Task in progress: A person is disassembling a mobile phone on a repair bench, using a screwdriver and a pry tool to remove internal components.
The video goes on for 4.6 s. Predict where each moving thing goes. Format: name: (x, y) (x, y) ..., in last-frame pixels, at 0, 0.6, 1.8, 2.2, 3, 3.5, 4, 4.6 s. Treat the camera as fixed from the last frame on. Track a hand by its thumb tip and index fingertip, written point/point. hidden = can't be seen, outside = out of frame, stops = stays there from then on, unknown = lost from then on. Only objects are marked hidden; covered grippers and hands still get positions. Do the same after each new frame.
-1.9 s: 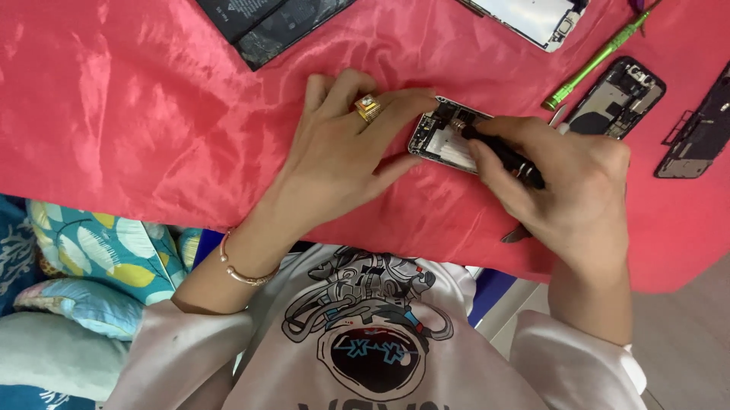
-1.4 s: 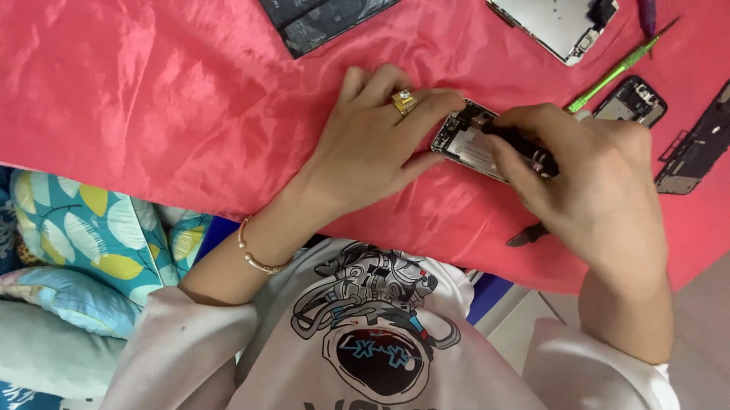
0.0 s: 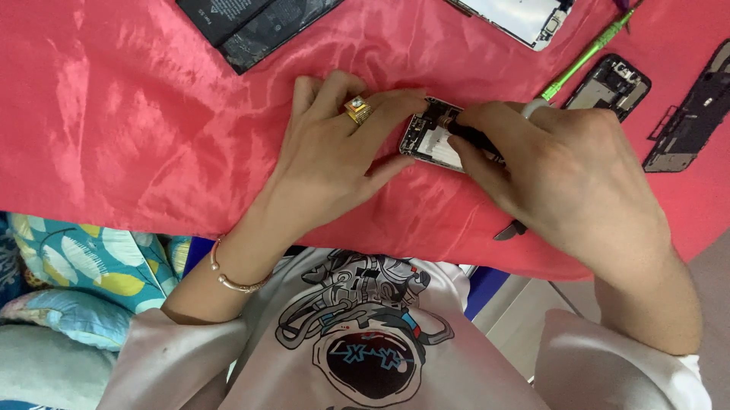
black precision screwdriver with silver collar: (474, 137) (455, 139) (454, 134) (449, 132) (440, 132) (433, 128) (438, 130) (444, 132)
left hand: (421, 156)/(417, 100) (410, 159)/(411, 101) (403, 162)/(407, 103) (404, 159)/(404, 103) stops
right hand: (460, 141)/(475, 126) (444, 141)/(471, 129) (435, 135)/(491, 138) (436, 142)/(471, 124) (437, 144)/(482, 152) (449, 128)/(481, 157) (476, 131)/(473, 142) (428, 134)/(474, 150)

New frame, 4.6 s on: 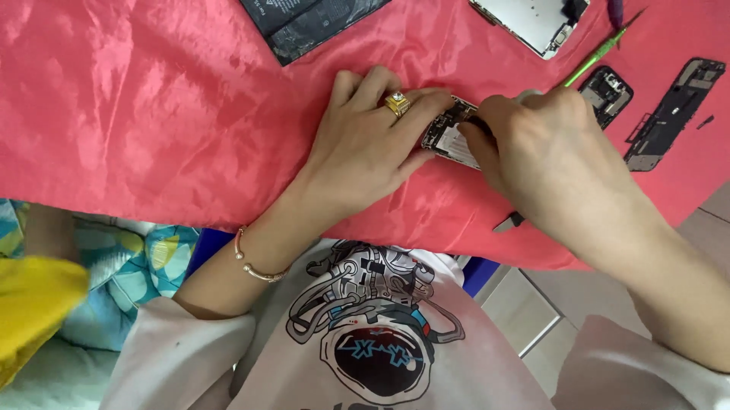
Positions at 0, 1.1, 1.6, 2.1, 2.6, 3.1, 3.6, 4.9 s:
black precision screwdriver with silver collar: (481, 125) hidden hidden hidden (554, 275) (587, 232) (587, 219) (588, 219)
left hand: (433, 152)/(446, 97) (495, 85)/(477, 107) (519, 97)/(514, 97) (528, 144)/(551, 141) (543, 151)/(550, 148) (554, 139)/(554, 137) (550, 131)/(552, 130) (549, 190)/(557, 177)

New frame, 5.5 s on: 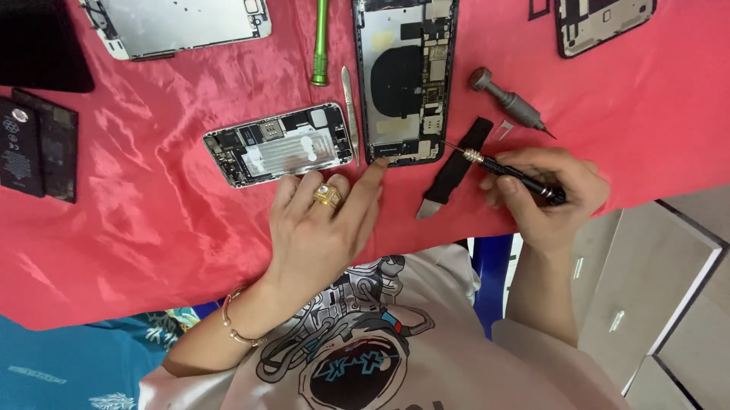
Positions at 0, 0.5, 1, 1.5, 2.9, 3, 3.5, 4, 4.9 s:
black precision screwdriver with silver collar: (511, 173) (516, 169) (517, 171) (506, 172) (419, 200) (415, 202) (382, 192) (362, 181) (364, 190)
left hand: (379, 178)/(380, 160) (382, 179)/(383, 159) (381, 177)/(384, 159) (376, 194)/(382, 172) (372, 210)/(360, 180) (372, 210)/(359, 179) (364, 209)/(357, 179) (355, 208)/(353, 180) (352, 213)/(350, 186)
right hand: (502, 172)/(506, 162) (508, 166)/(511, 159) (510, 167)/(512, 158) (508, 163)/(509, 159) (403, 194)/(410, 184) (403, 196)/(409, 186) (372, 196)/(407, 205) (419, 195)/(397, 222) (405, 214)/(374, 197)

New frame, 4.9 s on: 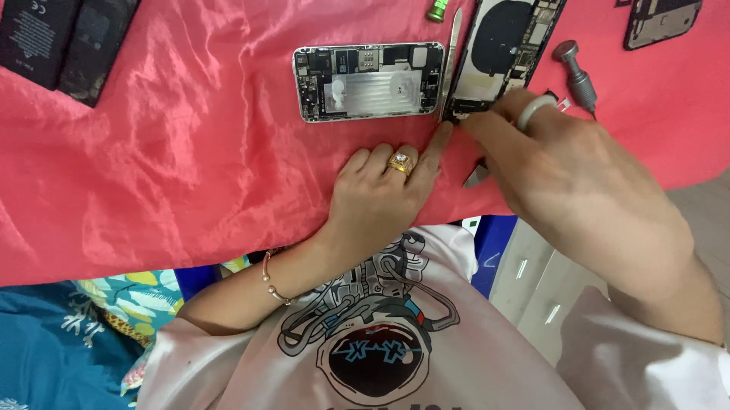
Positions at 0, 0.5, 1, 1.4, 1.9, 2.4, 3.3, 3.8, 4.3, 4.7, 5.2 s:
black precision screwdriver with silver collar: (474, 126) (479, 129) (483, 135) (481, 138) (480, 137) (485, 140) (571, 183) (566, 206) (573, 218) (580, 220) (577, 205)
left hand: (436, 157)/(447, 126) (432, 156)/(447, 125) (433, 156)/(447, 124) (434, 157)/(446, 126) (433, 157)/(446, 124) (432, 155)/(445, 125) (457, 181)/(447, 148) (479, 188)/(476, 172) (483, 199)/(485, 183) (492, 204)/(494, 190) (495, 194)/(507, 182)
right hand: (518, 151)/(484, 134) (479, 144)/(483, 127) (481, 146)/(485, 124) (490, 145)/(477, 119) (483, 147)/(476, 120) (490, 145)/(481, 128) (536, 181)/(558, 169) (527, 205)/(553, 193) (537, 213)/(560, 205) (549, 221)/(561, 209) (552, 212)/(557, 193)

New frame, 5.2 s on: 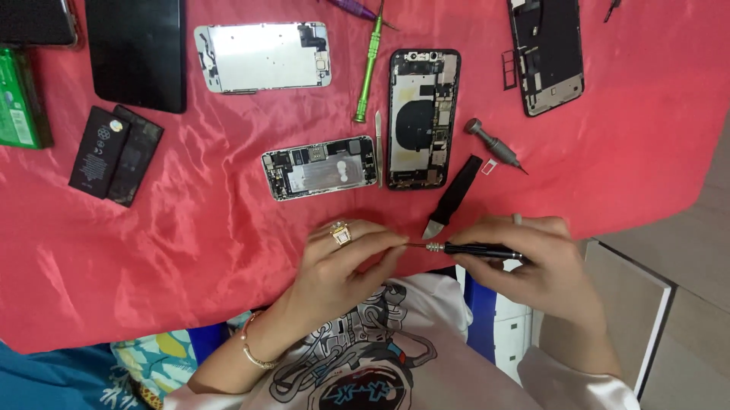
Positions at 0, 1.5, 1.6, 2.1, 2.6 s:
black precision screwdriver with silver collar: (470, 249) (466, 249) (464, 252) (456, 254) (453, 258)
left hand: (405, 246)/(403, 236) (398, 252)/(399, 242) (395, 254)/(397, 245) (390, 257)/(386, 245) (391, 262)/(386, 249)
right hand: (454, 257)/(451, 241) (450, 257)/(450, 240) (447, 259)/(447, 243) (439, 262)/(443, 247) (436, 268)/(441, 249)

